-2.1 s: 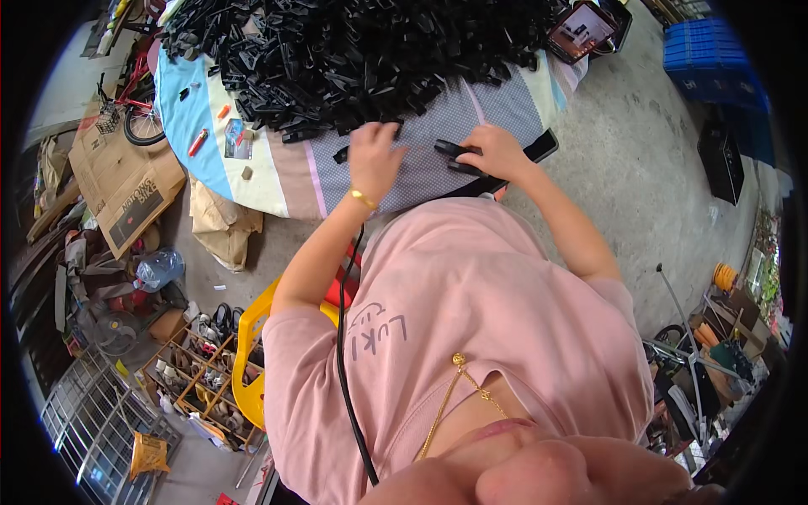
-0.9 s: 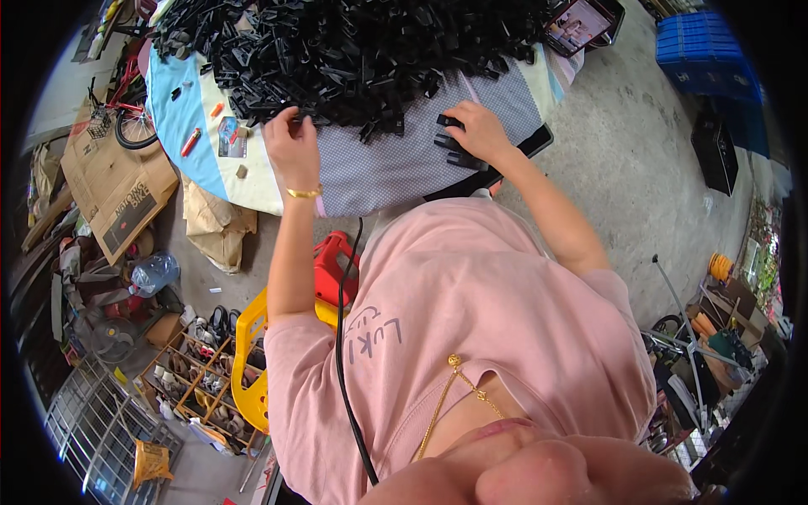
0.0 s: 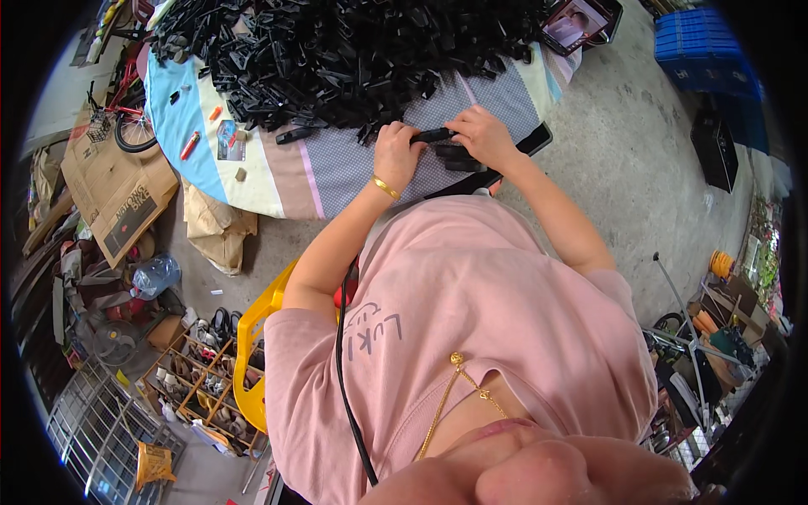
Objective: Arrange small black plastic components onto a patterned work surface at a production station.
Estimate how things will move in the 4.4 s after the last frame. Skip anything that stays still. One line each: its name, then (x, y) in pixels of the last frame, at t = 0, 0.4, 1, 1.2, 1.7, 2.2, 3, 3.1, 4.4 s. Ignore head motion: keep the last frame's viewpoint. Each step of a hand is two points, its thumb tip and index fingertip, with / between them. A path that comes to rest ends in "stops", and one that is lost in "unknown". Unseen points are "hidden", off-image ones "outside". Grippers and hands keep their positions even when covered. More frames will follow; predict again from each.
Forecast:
long black plastic piece: (429, 135) (427, 137) (418, 141) hidden hidden hidden hidden hidden (444, 155)
long black plastic piece: (295, 135) (295, 135) (299, 136) (315, 144) (401, 142) (433, 119) (459, 133) (463, 133) (465, 140)
left hand: (422, 145)/(417, 134) (424, 145)/(420, 134) (303, 139)/(292, 120) (313, 152)/(304, 136) (402, 152)/(399, 138) (426, 129)/(426, 116) (422, 129)/(426, 112) (418, 128)/(425, 113) (363, 96)/(369, 83)
right hand: (455, 141)/(449, 127) (440, 143)/(434, 132) (425, 136)/(418, 116) (394, 144)/(383, 128) (417, 124)/(405, 109) (449, 111)/(448, 105) (443, 139)/(445, 128) (443, 140)/(446, 129) (443, 110)/(436, 96)

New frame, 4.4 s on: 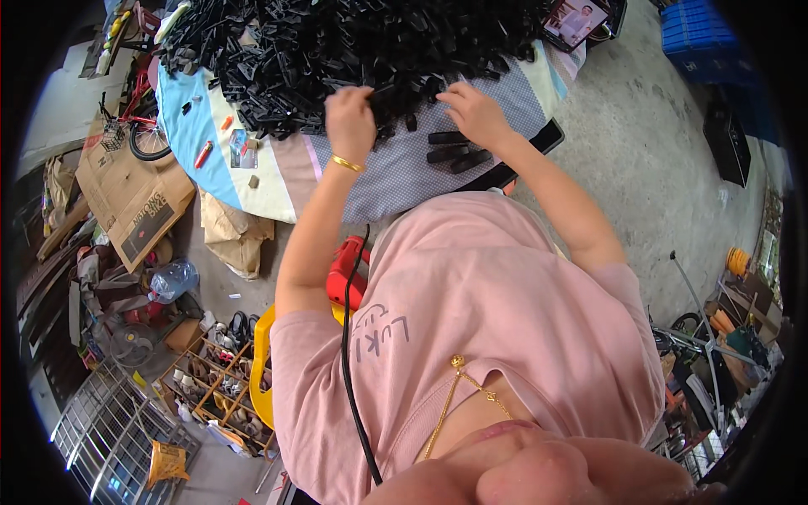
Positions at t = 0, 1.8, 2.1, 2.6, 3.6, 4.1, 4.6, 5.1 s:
long black plastic piece: hidden (443, 123) (448, 119) (451, 125) (457, 156) stops
long black plastic piece: hidden hidden hidden hidden hidden (409, 128) (429, 127) (426, 133)
small black plastic clip: hidden hidden hidden hidden hidden (448, 81) (463, 122) (454, 103)
left hand: (367, 104)/(371, 91) (447, 135)/(443, 109) (449, 127)/(444, 110) (440, 134)/(437, 122) (367, 82)/(354, 85) (396, 121)/(404, 115) (421, 122)/(428, 120) (429, 143)/(425, 130)
right hand: (447, 113)/(439, 100) (460, 127)/(458, 112) (468, 116)/(466, 99) (476, 130)/(470, 116) (417, 100)/(414, 92) (442, 87)/(441, 70) (457, 135)/(454, 122) (450, 113)/(451, 98)

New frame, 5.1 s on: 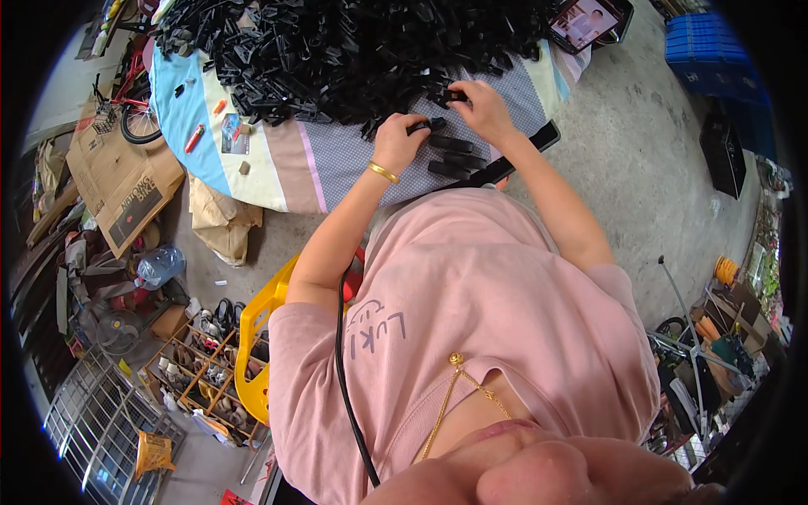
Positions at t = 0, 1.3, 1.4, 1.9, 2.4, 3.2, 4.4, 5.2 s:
long black plastic piece: (425, 125) (444, 143) stops
long black plastic piece: hidden hidden hidden (338, 59) (441, 113) (433, 115) (440, 124) hidden
small black plastic clip: hidden (436, 102) (438, 106) (453, 111) (469, 104) hidden hidden hidden
long black plastic piece: hidden hidden hidden hidden hidden hidden (351, 128) (446, 110)
small black plastic clip: hidden hidden hidden hidden hidden hidden (448, 87) (465, 119)
left hand: (427, 134)/(424, 122) (359, 68)/(347, 62) (353, 51)/(334, 45) (345, 62)/(336, 59) (428, 127)/(437, 121) (426, 124)/(425, 115) (350, 136)/(343, 131) (444, 122)/(449, 97)
right hand: (452, 106)/(453, 91) (433, 109)/(435, 94) (433, 110)/(435, 98) (453, 118)/(454, 104) (469, 113)/(469, 100) (445, 121)/(440, 109) (446, 99)/(444, 82) (460, 124)/(461, 112)

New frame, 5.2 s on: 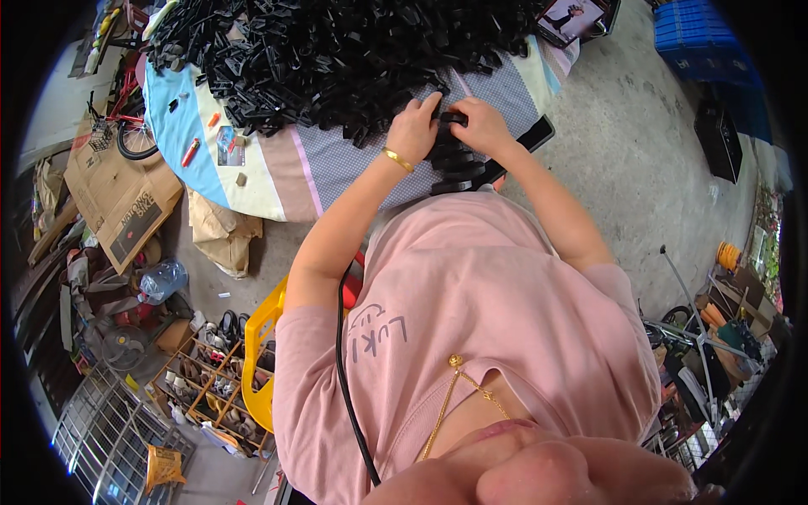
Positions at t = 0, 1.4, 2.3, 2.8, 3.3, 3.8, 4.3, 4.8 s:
long black plastic piece: (437, 111) (447, 120) (446, 133) (446, 133) (446, 133) (446, 133) (446, 133) hidden
long black plastic piece: hidden hidden hidden hidden hidden (439, 111) (433, 114) (444, 130)
small black plastic clip: hidden hidden hidden (443, 105) (459, 119) (459, 107) hidden hidden
left hand: (436, 123)/(439, 98) (433, 128)/(433, 121) (334, 73)/(333, 57) (324, 76)/(327, 57) (433, 121)/(430, 115) (427, 121)/(426, 112) (426, 121)/(425, 113) (309, 110)/(312, 87)
right hand: (452, 124)/(451, 112) (473, 126)/(464, 113) (432, 90)/(437, 75) (433, 113)/(430, 99) (460, 127)/(458, 116) (460, 113)/(459, 101) (446, 117)/(441, 108) (435, 118)/(435, 106)

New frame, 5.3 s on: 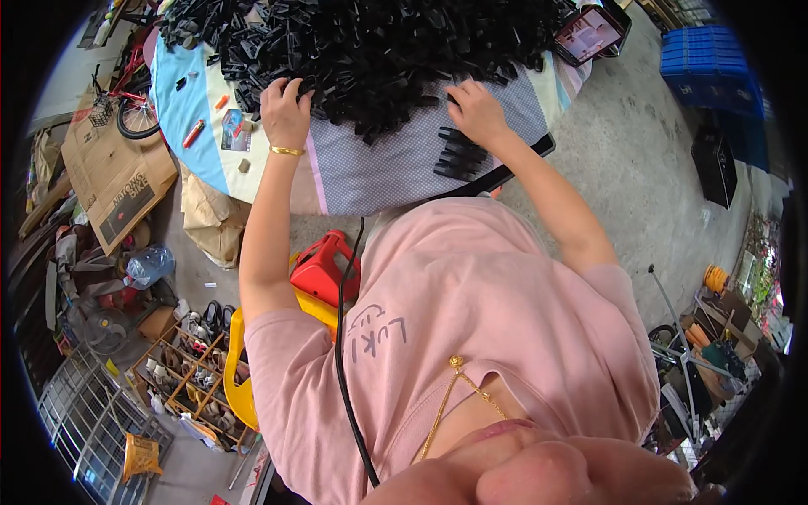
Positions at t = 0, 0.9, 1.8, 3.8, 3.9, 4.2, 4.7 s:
long black plastic piece: hidden (451, 113) (450, 121) (471, 139) stops
small black plastic clip: (451, 97) (482, 108) hidden hidden hidden hidden hidden
left hand: (307, 91)/(300, 79) (444, 110)/(449, 107) (443, 126)/(442, 117) (446, 140)/(447, 124) (444, 137)/(443, 122) (445, 128)/(444, 117) (440, 129)/(439, 117)
right hand: (449, 105)/(447, 91) (477, 117)/(480, 104) (458, 128)/(453, 115) (467, 117)/(464, 107) (466, 117)/(463, 107) (468, 116)/(465, 105) (472, 122)/(469, 108)

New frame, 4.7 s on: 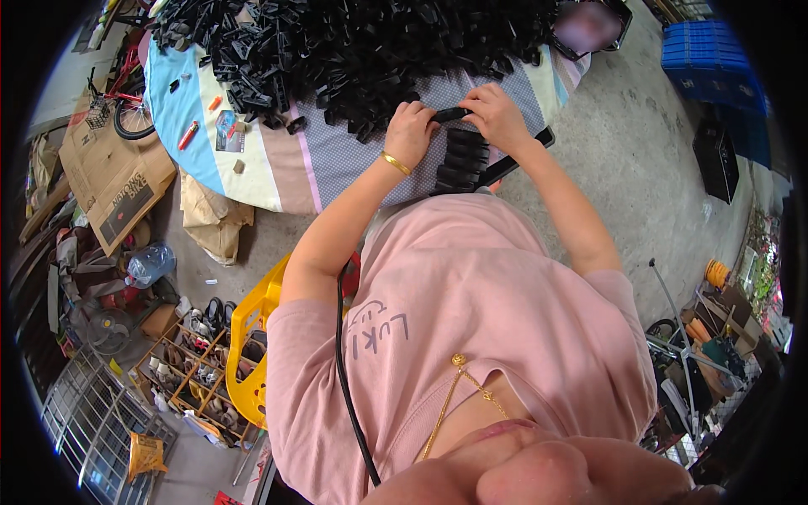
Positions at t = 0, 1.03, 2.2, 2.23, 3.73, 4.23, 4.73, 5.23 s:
long black plastic piece: (448, 115) hidden (454, 143) (454, 143) hidden hidden hidden hidden
long black plastic piece: hidden hidden (438, 116) (438, 115) (444, 123) (450, 139) stops
long black plastic piece: hidden hidden hidden hidden hidden hidden (292, 96) (435, 121)
small black plastic clip: hidden hidden hidden hidden hidden hidden (424, 96) (461, 111)
left hand: (435, 125)/(434, 113) (297, 94)/(276, 89) (438, 133)/(438, 126) (439, 134)/(439, 127) (437, 132)/(433, 123) (304, 90)/(290, 82) (299, 95)/(287, 86) (426, 116)/(431, 115)
right hand: (467, 118)/(464, 105) (412, 109)/(413, 91) (465, 122)/(463, 107) (466, 121)/(464, 107) (448, 131)/(450, 116) (410, 104)/(410, 80) (427, 98)/(432, 92) (466, 107)/(467, 102)

